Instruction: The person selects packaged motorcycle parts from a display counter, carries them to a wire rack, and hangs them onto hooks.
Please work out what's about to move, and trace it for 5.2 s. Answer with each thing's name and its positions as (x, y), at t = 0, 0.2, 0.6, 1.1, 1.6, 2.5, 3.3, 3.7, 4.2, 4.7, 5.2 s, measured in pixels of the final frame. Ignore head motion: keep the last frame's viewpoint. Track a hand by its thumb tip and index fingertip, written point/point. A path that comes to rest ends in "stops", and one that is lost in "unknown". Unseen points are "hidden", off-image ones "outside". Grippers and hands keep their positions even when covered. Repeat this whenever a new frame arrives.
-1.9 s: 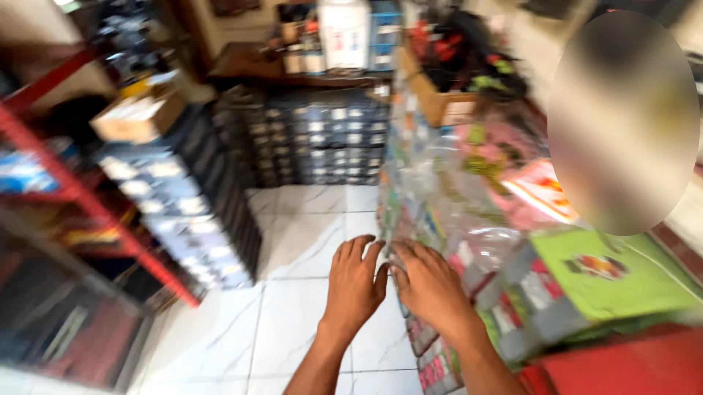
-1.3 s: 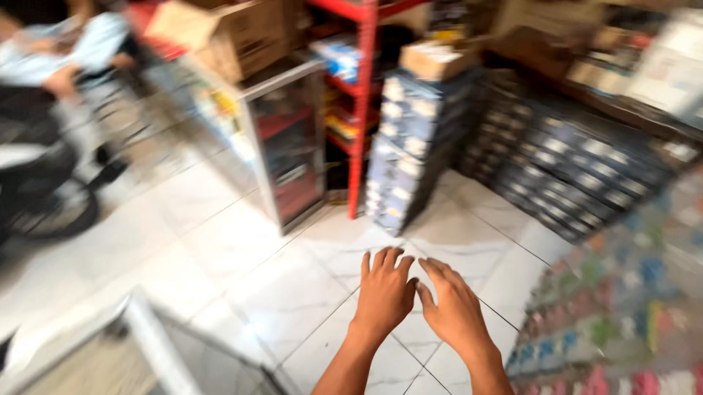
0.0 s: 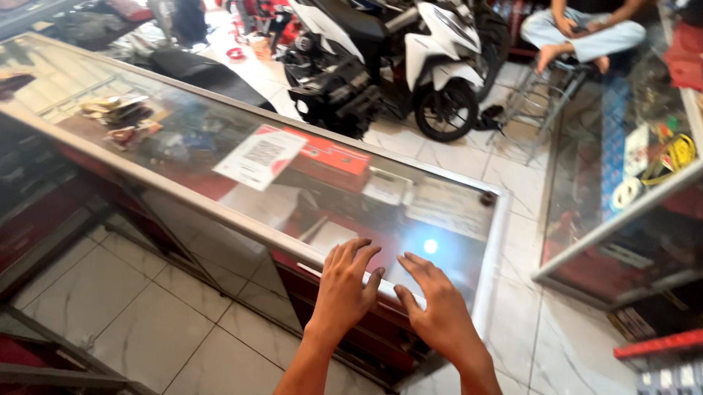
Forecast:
blister pack of yellow roller weights: (99, 106) (99, 106) (99, 106) (99, 106) (99, 106) (99, 106) (99, 106) (99, 106) (99, 106) (82, 102) (67, 108)
left hand: (381, 271)/(377, 248) (327, 262)/(324, 242) (216, 251)/(211, 231) (129, 244)/(120, 226) (70, 191)/(59, 171) outside outside outside/(1, 83) (55, 94)/(63, 89) (59, 91)/(66, 95) (25, 87)/(32, 90)
right hand: (398, 289)/(402, 257) (346, 275)/(350, 245) (235, 257)/(237, 228) (139, 241)/(138, 214) (76, 189)/(74, 167) outside outside (5, 98)/(12, 84) (49, 104)/(62, 89) (29, 101)/(34, 87) (20, 103)/(40, 88)

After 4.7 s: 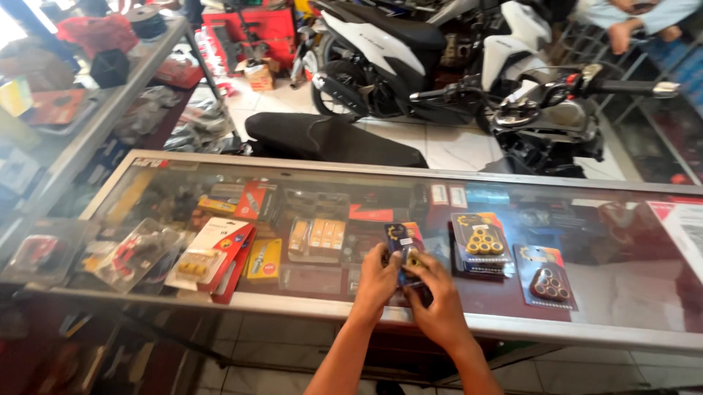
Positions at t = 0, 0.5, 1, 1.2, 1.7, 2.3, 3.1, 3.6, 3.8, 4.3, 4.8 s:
blister pack of yellow roller weights: (405, 251) (439, 276) (518, 334) (596, 366) outside outside outside outside outside outside outside
left hand: (399, 252)/(397, 252) (420, 274)/(425, 274) (543, 309)/(540, 307) (641, 347)/(632, 346) outside outside outside outside outside outside outside
right hand: (406, 289)/(406, 265) (438, 305)/(475, 271) (515, 365)/(556, 332) outside/(635, 369) outside outside outside outside outside outside outside

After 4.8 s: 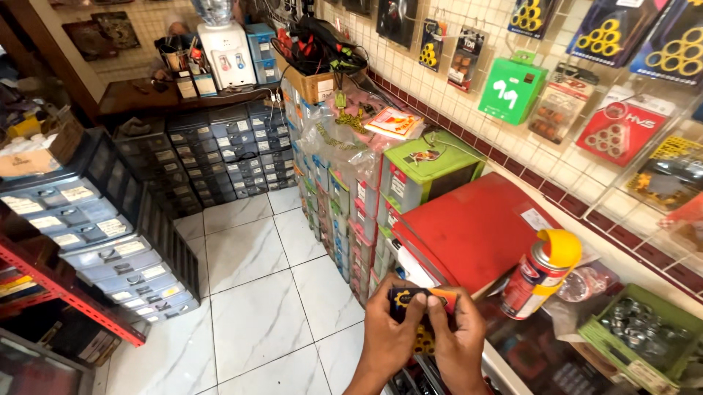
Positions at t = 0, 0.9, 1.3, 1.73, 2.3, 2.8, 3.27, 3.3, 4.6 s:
blister pack of yellow roller weights: (423, 318) (410, 189) (429, 169) (436, 143) (434, 36) outside outside outside outside
left hand: (422, 296)/(417, 298) (416, 179)/(410, 181) (435, 159)/(432, 160) (442, 134)/(440, 138) (446, 30)/(451, 33) outside outside outside outside
right hand: (432, 300)/(430, 299) (427, 198)/(428, 196) (449, 189)/(452, 186) (463, 175)/(466, 172) (474, 58)/(478, 58) outside outside outside outside

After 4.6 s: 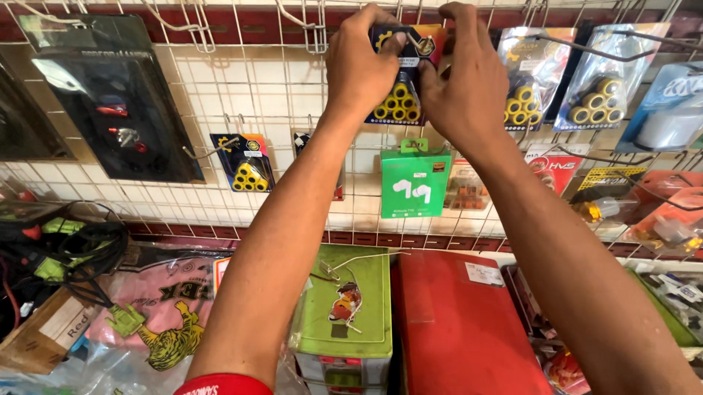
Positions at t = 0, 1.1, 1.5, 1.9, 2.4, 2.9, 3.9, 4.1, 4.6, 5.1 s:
left hand: (401, 36)/(391, 26) (412, 92)/(401, 62) (408, 110)/(400, 70) (402, 125)/(393, 77) (403, 134)/(387, 82) (449, 243)/(443, 211) outside outside outside outside
right hand: (426, 67)/(445, 16) (421, 86)/(418, 71) (423, 103)/(417, 88) (435, 118)/(423, 92) (449, 132)/(436, 106) (498, 254)/(499, 216) outside outside outside outside

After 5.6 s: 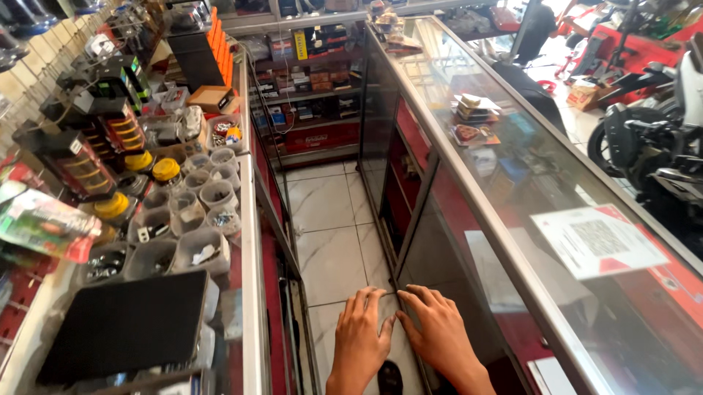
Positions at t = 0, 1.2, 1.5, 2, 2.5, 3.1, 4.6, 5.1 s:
blister pack of yellow roller weights: (476, 104) (476, 104) (476, 104) (476, 104) (476, 104) (476, 105) (448, 101) (455, 153)
left hand: (391, 318)/(382, 291) (397, 160)/(395, 142) (390, 129)/(390, 114) (388, 111)/(391, 99) (425, 86)/(429, 77) (471, 90)/(470, 85) (453, 67)/(460, 70) (469, 122)/(479, 126)
right hand: (401, 314)/(399, 289) (403, 153)/(405, 142) (394, 125)/(398, 117) (393, 106)/(400, 96) (443, 79)/(454, 71) (460, 95)/(485, 91) (438, 92)/(452, 96) (445, 138)/(462, 145)

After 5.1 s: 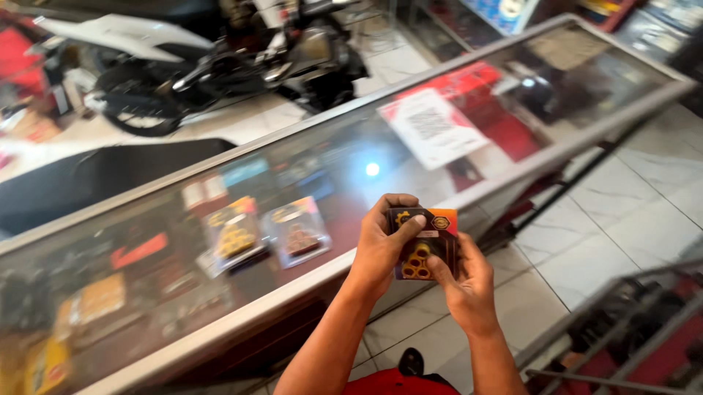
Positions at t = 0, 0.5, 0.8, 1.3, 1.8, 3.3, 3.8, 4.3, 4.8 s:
blister pack of yellow roller weights: (423, 244) (583, 268) (644, 286) outside outside outside outside outside outside
left hand: (421, 217)/(416, 205) (610, 243)/(606, 226) (684, 264)/(686, 250) outside outside outside outside outside outside
right hand: (432, 257)/(436, 231) (618, 253)/(607, 245) (691, 273)/(677, 270) outside outside outside outside outside outside

